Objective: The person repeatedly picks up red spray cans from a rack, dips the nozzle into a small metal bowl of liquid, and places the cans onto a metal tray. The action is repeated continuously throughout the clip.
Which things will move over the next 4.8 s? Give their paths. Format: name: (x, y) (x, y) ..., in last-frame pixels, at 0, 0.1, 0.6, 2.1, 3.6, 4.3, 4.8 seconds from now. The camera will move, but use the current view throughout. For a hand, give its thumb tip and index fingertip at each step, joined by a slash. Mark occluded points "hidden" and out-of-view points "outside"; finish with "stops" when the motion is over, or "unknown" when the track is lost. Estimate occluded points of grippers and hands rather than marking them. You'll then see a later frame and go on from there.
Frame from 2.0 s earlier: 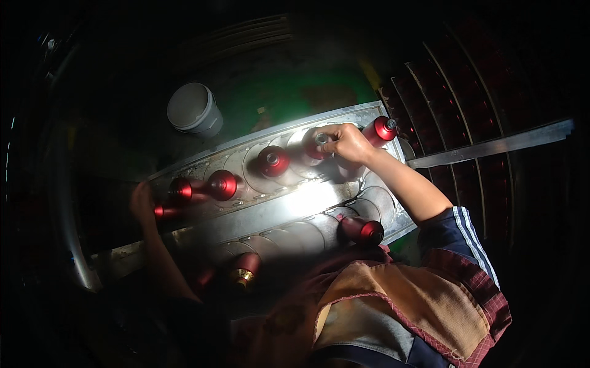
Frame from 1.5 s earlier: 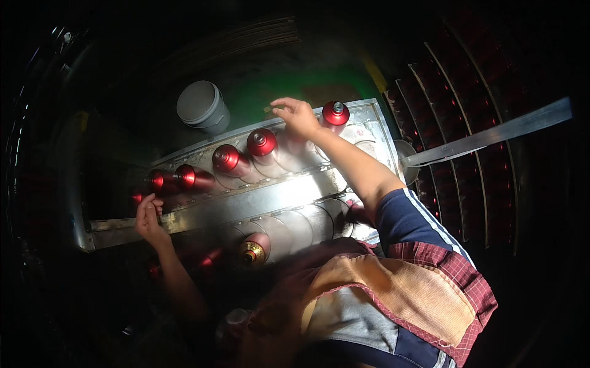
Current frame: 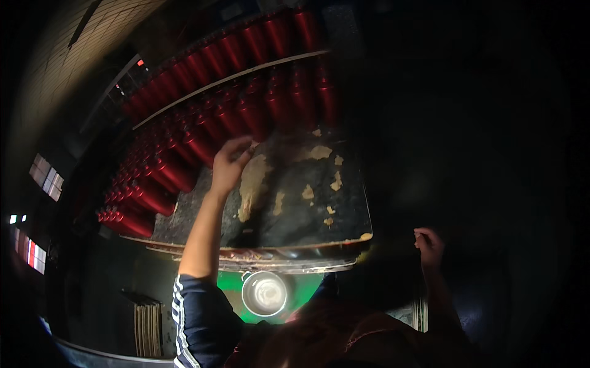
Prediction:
red metal bottle: (257, 116) (257, 116) (280, 113) (186, 293) (181, 205) stops
red metal bottle: (327, 99) (327, 99) (327, 101) (192, 254) (223, 180) (225, 184) (225, 184)
red metal bottle: hidden hidden hidden hidden hidden (154, 202) (176, 278)
red metal bottle: hidden hidden hidden hidden hidden (260, 118) (272, 243)
left hand: (248, 156)/(249, 143) (271, 112)/(268, 94) (284, 114)/(281, 95) (184, 297)/(194, 286) (167, 205)/(159, 186) (150, 196)/(141, 188) (148, 279)/(156, 271)
right hand: (415, 236)/(413, 231) (419, 215)/(419, 209) (320, 97)/(317, 79) (193, 258)/(184, 268) (215, 170)/(205, 153) (255, 115)/(249, 100) (275, 197)/(264, 188)

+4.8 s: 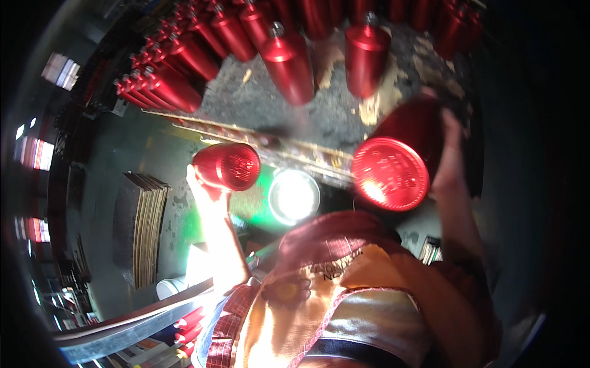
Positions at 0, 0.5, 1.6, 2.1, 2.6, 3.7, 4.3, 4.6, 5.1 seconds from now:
red metal bottle: (226, 167) (236, 179) (223, 96) (236, 89) stops
red metal bottle: (401, 155) (269, 147) (433, 93) (436, 82) stops
red metal bottle: hidden hidden hidden hidden (223, 39) (142, 51) (235, 190) (233, 199) (217, 212)
red metal bottle: hidden hidden hidden hidden (452, 34) (533, 68) (271, 168) (256, 164) (260, 197)
left hand: (187, 166)/(200, 155) (230, 184)/(252, 175) (210, 85)/(199, 67) (187, 57)/(188, 43) (219, 41)/(215, 21) (133, 57)/(104, 48) (234, 189)/(247, 184) (236, 198)/(248, 192) (210, 200)/(220, 191)
right hand: (448, 112)/(426, 92) (275, 145)/(257, 157) (439, 86)/(439, 58) (464, 47)/(466, 26) (468, 23)/(470, 10) unknown

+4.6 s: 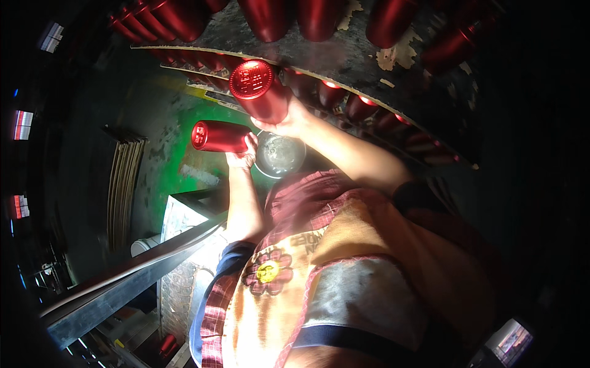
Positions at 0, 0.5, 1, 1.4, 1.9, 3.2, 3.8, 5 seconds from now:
red metal bottle: (392, 21) (392, 21) (392, 21) (392, 21) (392, 21) (383, 148) (152, 350) (159, 337)
red metal bottle: (268, 18) (268, 18) (268, 18) (268, 18) (268, 18) (242, 352) (152, 337) (160, 333)
red metal bottle: (222, 136) (205, 147) (209, 19) (218, 12) (207, 16) outside (167, 358) (163, 346)
red metal bottle: (260, 91) (271, 113) (386, 41) (391, 47) (425, 63) (432, 201) (168, 348) (157, 330)
left hand: (226, 135)/(240, 129) (199, 134)/(211, 125) (194, 2)/outside outside outside (243, 365)/(236, 364) (151, 342)/(148, 338) (196, 366)/outside
right hand: (276, 79)/(254, 93) (301, 65)/(287, 61) (372, 35)/(365, 8) (377, 10)/outside outside (488, 156)/(485, 122) (151, 347)/(146, 343) (169, 322)/(162, 318)

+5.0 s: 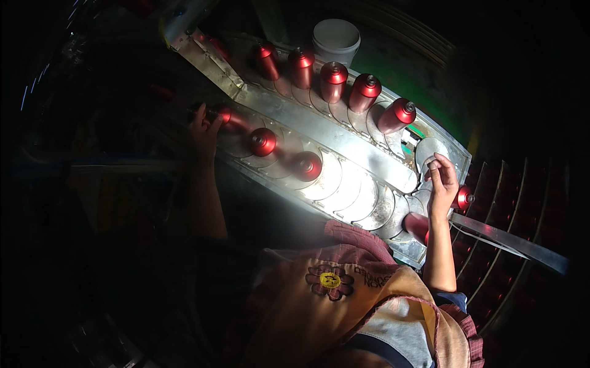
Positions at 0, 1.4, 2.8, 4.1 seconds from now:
red metal bottle: hidden hidden (542, 267) (503, 231)
red metal bottle: hidden hidden (523, 311) (515, 272)
left hand: (220, 118)/(206, 108) (456, 311)/(457, 310) (541, 267)/(547, 266) (503, 229)/(500, 233)
right hand: (433, 166)/(435, 155) (455, 339)/(458, 337) (523, 310)/(529, 309) (513, 280)/(515, 268)

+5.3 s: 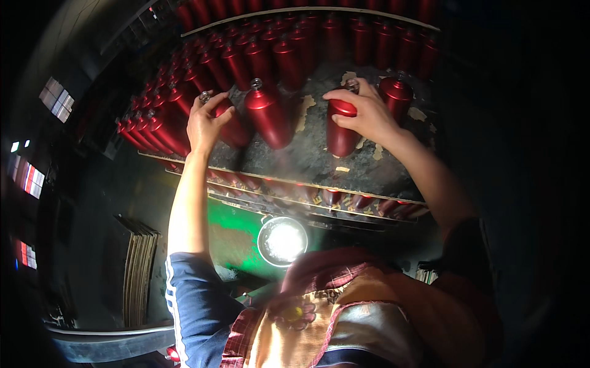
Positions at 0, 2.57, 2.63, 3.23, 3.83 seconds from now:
red metal bottle: (268, 115) outside outside outside (242, 334)
red metal bottle: (395, 98) outside outside outside (216, 361)
red metal bottle: (227, 122) outside outside outside outside
red metal bottle: (343, 123) (306, 355) outside outside (219, 343)
left hand: (230, 110)/(223, 94) outside outside outside outside
right hand: (338, 117)/(329, 93) outside outside outside (228, 362)/(220, 359)

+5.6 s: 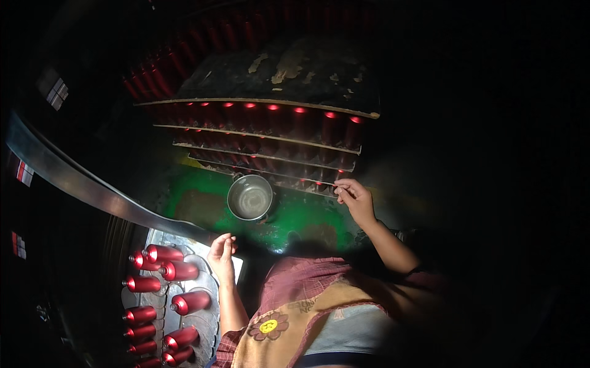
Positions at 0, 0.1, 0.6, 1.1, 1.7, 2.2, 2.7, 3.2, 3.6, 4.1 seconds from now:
red metal bottle: hidden hidden hidden (280, 16) (282, 25) (281, 27) (217, 86) (198, 93) (197, 81) (189, 83)
red metal bottle: hidden hidden (281, 6) (281, 6) (302, 11) (300, 6) (252, 56) (222, 63) (221, 58) (221, 58)
red metal bottle: hidden hidden (342, 11) (342, 11) (342, 11) (346, 11) (315, 42) (263, 56) stops
red metal bottle: hidden hidden (362, 13) (362, 13) (367, 25) (367, 37) (350, 62) (311, 73) (321, 63) (324, 69)
left hand: (229, 240)/(229, 235) (237, 188)/(239, 182) outside outside outside (296, 1)/outside (232, 42)/(230, 38) (219, 55)/(217, 53) (199, 43)/(202, 41) (237, 9)/(238, 9)
right hand: (337, 190)/(334, 182) (356, 172)/(354, 164) (419, 138)/(420, 134) (410, 68)/(412, 59) outside (353, 9)/(355, 6) (326, 31)/(322, 25) (267, 47)/(263, 41) (294, 25)/(291, 20) outside

